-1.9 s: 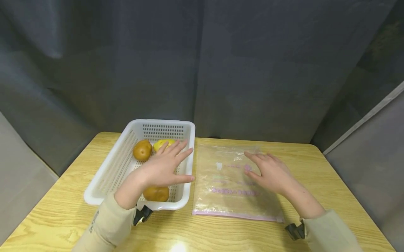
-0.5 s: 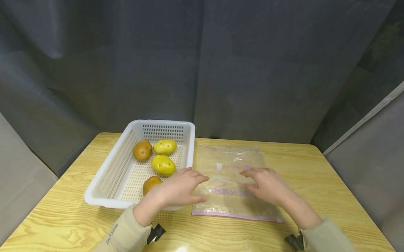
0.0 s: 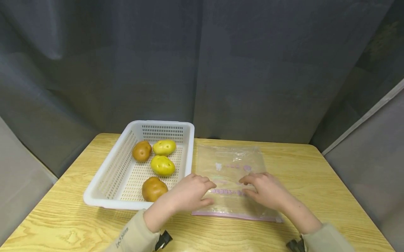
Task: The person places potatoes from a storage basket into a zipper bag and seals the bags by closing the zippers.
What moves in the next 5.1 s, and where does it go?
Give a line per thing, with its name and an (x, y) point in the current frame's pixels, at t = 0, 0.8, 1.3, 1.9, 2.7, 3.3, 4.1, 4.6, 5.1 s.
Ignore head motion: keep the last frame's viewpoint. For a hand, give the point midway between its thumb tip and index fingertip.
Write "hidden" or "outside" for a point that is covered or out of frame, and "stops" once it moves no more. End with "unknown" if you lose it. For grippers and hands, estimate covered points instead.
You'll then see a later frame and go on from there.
clear zipper bag with pink zip: (233, 181) (233, 181) (233, 181) (233, 182) (236, 179) (239, 178) (242, 175) (244, 176) (243, 179)
left hand: (220, 192) (223, 205) (222, 213) (223, 211) (227, 203) (229, 201) (229, 184) (229, 179) (228, 169)
right hand: (246, 185) (246, 196) (246, 206) (245, 212) (245, 204) (242, 196) (239, 187) (236, 177) (245, 165)

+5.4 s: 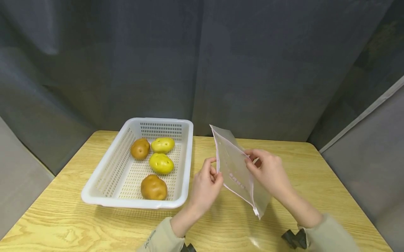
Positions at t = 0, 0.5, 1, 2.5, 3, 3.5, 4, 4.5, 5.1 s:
clear zipper bag with pink zip: (244, 173) (248, 168) (251, 163) (252, 167) (252, 165) (251, 167) (252, 172) stops
left hand: (225, 165) (224, 166) (224, 167) (218, 158) (214, 156) (217, 157) (217, 157) (209, 159) (189, 164)
right hand: (250, 157) (258, 149) (264, 146) (259, 146) (258, 148) (255, 146) (251, 147) stops

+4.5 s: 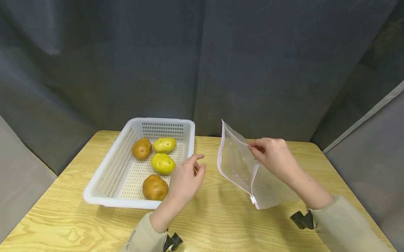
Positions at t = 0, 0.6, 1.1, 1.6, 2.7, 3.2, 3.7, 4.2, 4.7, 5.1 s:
large brown potato: (155, 188) (155, 188) (155, 188) (155, 188) (156, 189) (159, 187) (159, 185) (159, 186) (162, 183) (163, 177)
left hand: (211, 159) (191, 164) (178, 166) (171, 169) (165, 184) (166, 184) (165, 184) (168, 185) (172, 182) (173, 176)

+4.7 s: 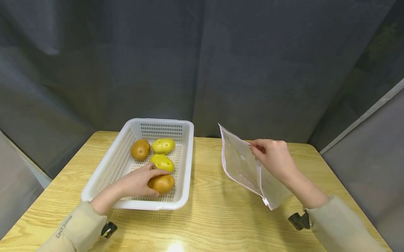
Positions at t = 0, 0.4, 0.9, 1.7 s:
large brown potato: (161, 183) (162, 178) (164, 172) (168, 166)
left hand: (171, 183) (172, 177) (174, 172) (179, 166)

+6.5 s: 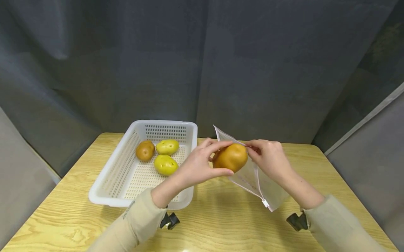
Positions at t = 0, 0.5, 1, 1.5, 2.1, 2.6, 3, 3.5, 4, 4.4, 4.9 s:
large brown potato: (230, 158) (232, 160) (234, 161) (235, 162) (234, 170) (234, 171) (233, 173) (235, 174) (235, 179) (237, 179) (245, 176)
left hand: (238, 157) (240, 159) (242, 160) (243, 162) (242, 170) (242, 171) (241, 171) (243, 170) (242, 175) (242, 174) (229, 167)

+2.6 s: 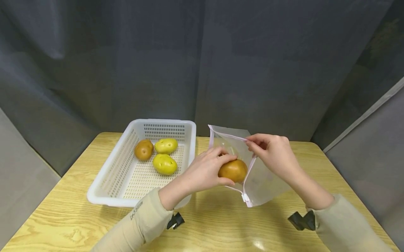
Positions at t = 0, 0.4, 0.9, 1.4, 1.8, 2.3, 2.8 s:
large brown potato: (232, 170) (231, 172) (233, 173) (233, 178) (235, 178) (243, 175) (243, 175)
left hand: (240, 169) (240, 170) (242, 168) (240, 173) (241, 173) (228, 165) (207, 156)

